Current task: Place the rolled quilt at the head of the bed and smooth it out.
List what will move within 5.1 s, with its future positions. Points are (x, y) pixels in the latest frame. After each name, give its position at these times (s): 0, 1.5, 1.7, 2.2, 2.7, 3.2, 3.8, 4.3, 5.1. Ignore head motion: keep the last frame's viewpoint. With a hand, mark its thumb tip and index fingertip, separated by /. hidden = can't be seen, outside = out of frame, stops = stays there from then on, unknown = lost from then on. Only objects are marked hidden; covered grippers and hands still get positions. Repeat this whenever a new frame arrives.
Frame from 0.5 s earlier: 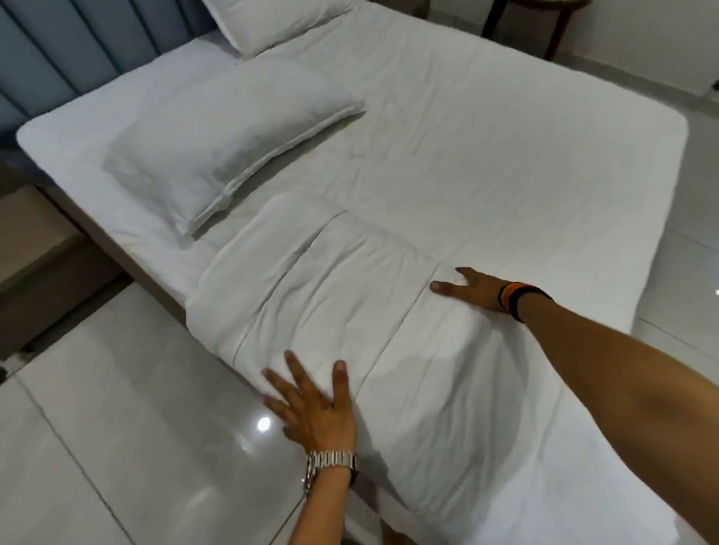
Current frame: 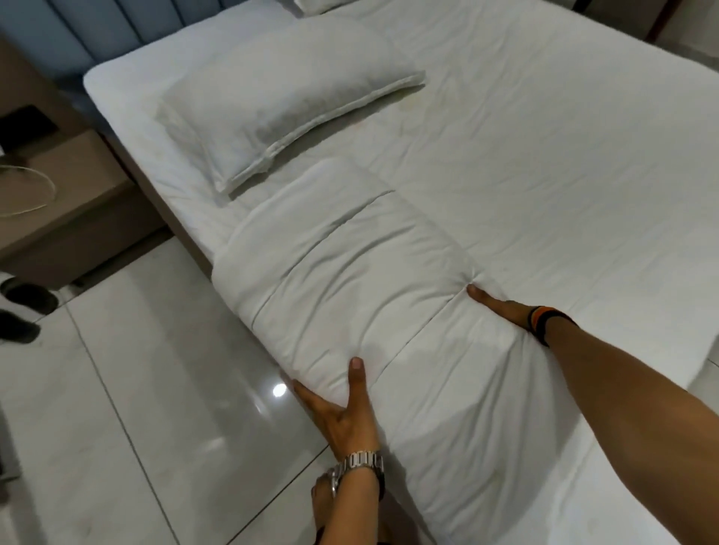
folded white quilt: (399, 343) outside outside outside outside outside outside outside hidden
white pillow: (286, 96) (286, 96) (286, 96) (286, 96) (286, 96) (286, 96) outside outside outside
left hand: (358, 357)/(289, 374) outside outside outside (136, 1)/outside (214, 37)/(222, 42) outside outside outside
right hand: (466, 284)/(483, 307) outside outside outside outside (261, 53)/(303, 77) outside outside outside

